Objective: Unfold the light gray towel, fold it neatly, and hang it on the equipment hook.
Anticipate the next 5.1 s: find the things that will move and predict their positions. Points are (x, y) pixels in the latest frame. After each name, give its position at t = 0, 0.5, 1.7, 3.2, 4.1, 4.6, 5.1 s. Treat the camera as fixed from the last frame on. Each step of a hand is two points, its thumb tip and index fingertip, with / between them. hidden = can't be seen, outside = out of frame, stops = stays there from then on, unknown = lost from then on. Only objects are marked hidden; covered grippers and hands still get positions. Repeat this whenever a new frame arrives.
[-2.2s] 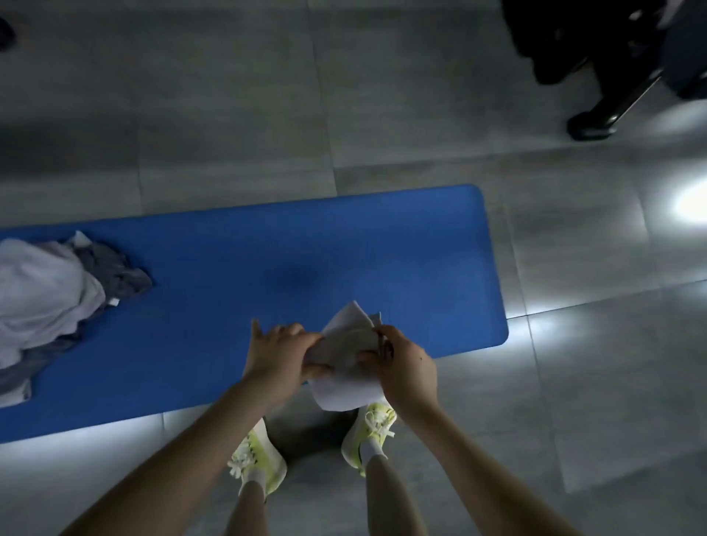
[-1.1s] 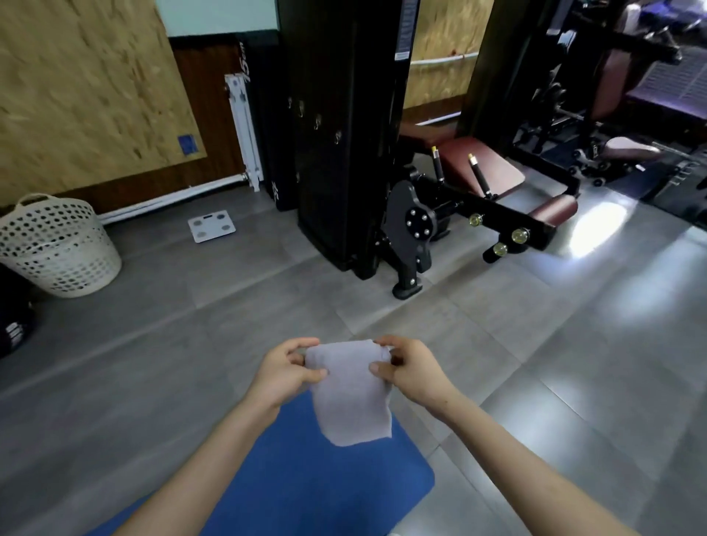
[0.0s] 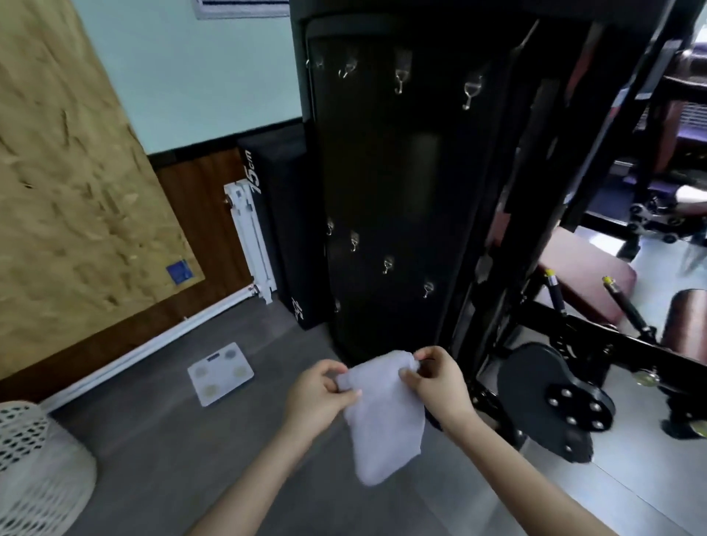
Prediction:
light gray towel: (383, 414) (329, 319) (321, 284) (334, 280) (332, 280) (327, 268) (327, 268)
left hand: (361, 392)/(352, 373) (301, 283)/(294, 274) (316, 230)/(318, 229) (331, 230)/(324, 225) (326, 228)/(327, 232) (328, 229)/(328, 234) (377, 371)/(378, 374)
right hand: (402, 371)/(411, 361) (329, 271)/(334, 257) (322, 237)/(320, 230) (330, 240)/(331, 237) (327, 237)/(329, 237) (335, 268)/(336, 268) (350, 476)/(354, 480)

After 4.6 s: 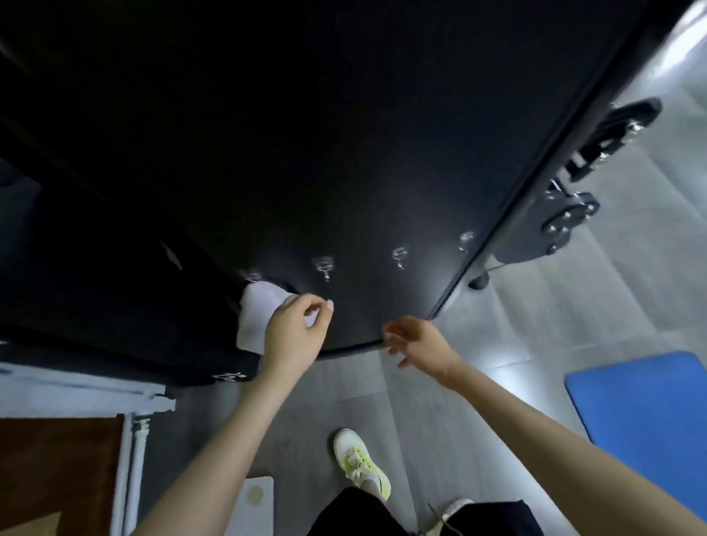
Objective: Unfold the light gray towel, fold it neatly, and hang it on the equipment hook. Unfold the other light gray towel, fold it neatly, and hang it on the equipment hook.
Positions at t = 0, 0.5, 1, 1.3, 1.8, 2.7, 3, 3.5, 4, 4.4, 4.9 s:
left hand: (325, 300)/(324, 306) (666, 406)/(651, 402) outside outside outside outside outside unknown
right hand: (386, 335)/(384, 332) outside outside outside outside outside outside outside outside outside outside

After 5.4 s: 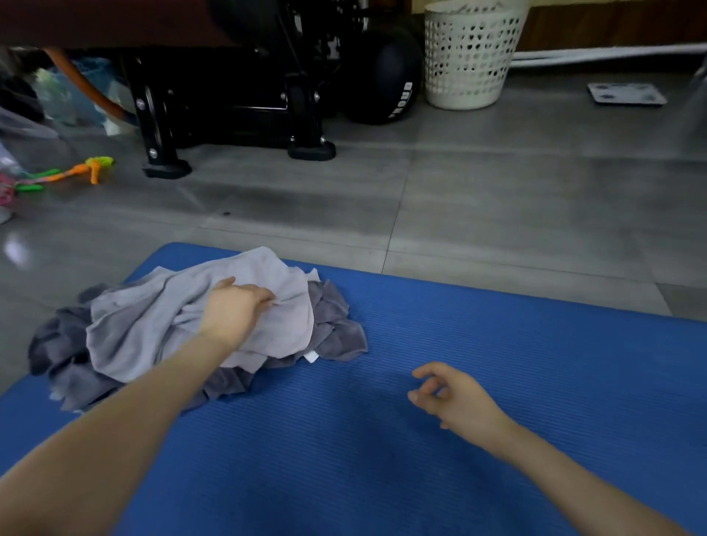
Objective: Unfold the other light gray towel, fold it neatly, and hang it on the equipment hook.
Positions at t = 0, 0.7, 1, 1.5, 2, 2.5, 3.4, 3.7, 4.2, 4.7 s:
light gray towel: (201, 309) (670, 389) outside (649, 457) outside outside outside outside outside outside
left hand: (270, 293)/(272, 295) outside outside (635, 500)/(605, 445) (653, 471)/(638, 458) (689, 438)/(663, 408) outside outside outside outside
right hand: (406, 391)/(410, 377) outside outside outside outside outside outside outside outside outside

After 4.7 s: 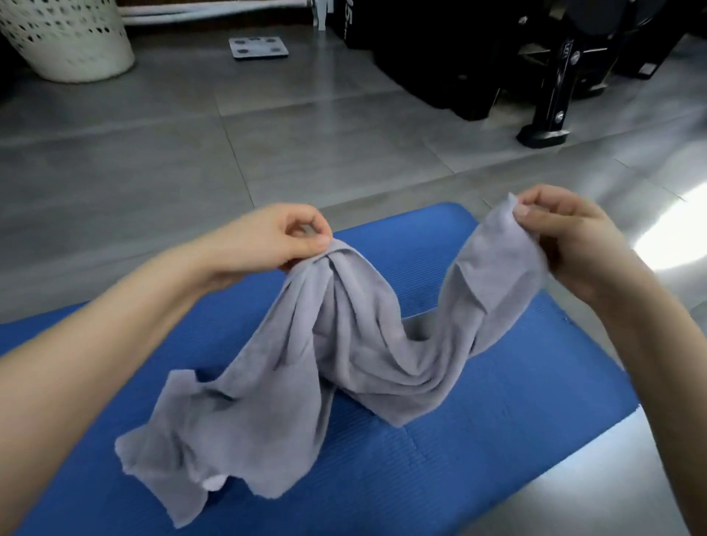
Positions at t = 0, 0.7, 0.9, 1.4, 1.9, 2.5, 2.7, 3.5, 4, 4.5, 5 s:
light gray towel: (348, 348) (332, 349) (336, 344) (291, 355) (115, 406) (231, 382) (231, 382) (179, 405) (211, 430) (255, 410) (245, 398)
left hand: (331, 240)/(331, 247) (213, 365)/(205, 356) (205, 395)/(194, 383) (160, 362)/(151, 363) outside outside (15, 482)/(7, 475) outside outside (66, 366)/(70, 358) (17, 356)/(17, 339)
right hand: (503, 210)/(513, 217) (306, 329)/(303, 303) (293, 395)/(274, 368) (288, 385)/(272, 372) outside (132, 428)/(129, 420) outside/(171, 496) (110, 496)/(111, 486) (175, 420)/(175, 418) (235, 330)/(243, 324) (192, 298)/(180, 279)

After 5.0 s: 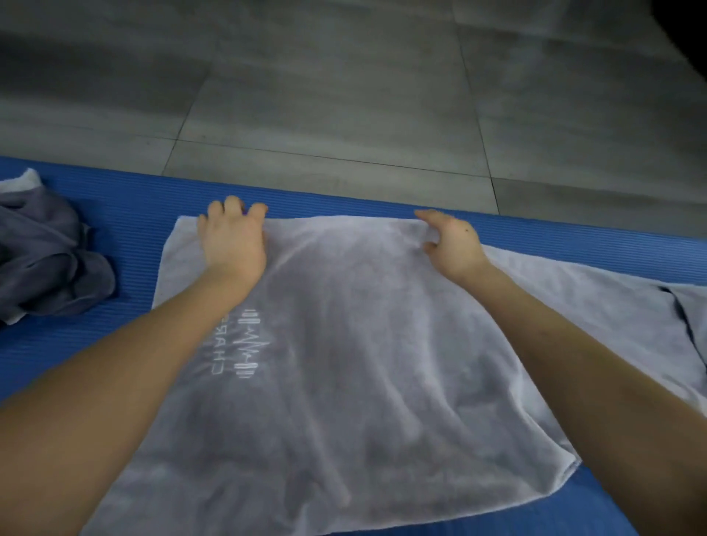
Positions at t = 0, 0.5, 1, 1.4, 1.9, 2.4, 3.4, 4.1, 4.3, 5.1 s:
light gray towel: (425, 370) (395, 344) (395, 344) (415, 331) (402, 324) (444, 340) (451, 358) (481, 355) (494, 360) (445, 363)
left hand: (252, 230)/(254, 210) (437, 379)/(467, 364) (669, 438)/(651, 417) (648, 485)/(639, 456) (559, 354)/(548, 359) (636, 397)/(636, 386) (600, 394)/(585, 362) (597, 388)/(577, 354) (595, 390)/(572, 353) (517, 517)/(519, 513)
right hand: (430, 242)/(419, 213) (675, 468)/(667, 443) outside outside (704, 362)/outside outside outside outside outside (696, 501)/(665, 494)

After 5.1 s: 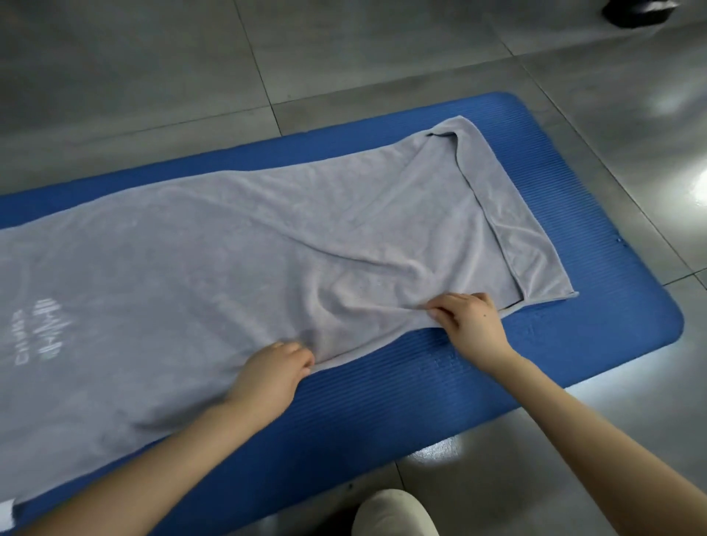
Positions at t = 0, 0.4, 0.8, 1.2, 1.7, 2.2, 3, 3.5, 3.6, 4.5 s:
light gray towel: (243, 282) (243, 290) (245, 287) (264, 280) (264, 280) (264, 280) (207, 290) (183, 296) (194, 294) (342, 266)
left hand: (307, 372)/(307, 369) (294, 418)/(288, 392) (219, 432)/(258, 388) (203, 356)/(231, 345) (216, 252)/(208, 228) (52, 325)/(64, 314) outside outside outside (361, 282)/(355, 276)
right hand: (431, 305)/(425, 311) (420, 352)/(426, 329) (444, 352)/(434, 349) (346, 307)/(350, 306) (323, 184)/(328, 164) (166, 221)/(176, 203) outside outside outside (408, 169)/(404, 153)

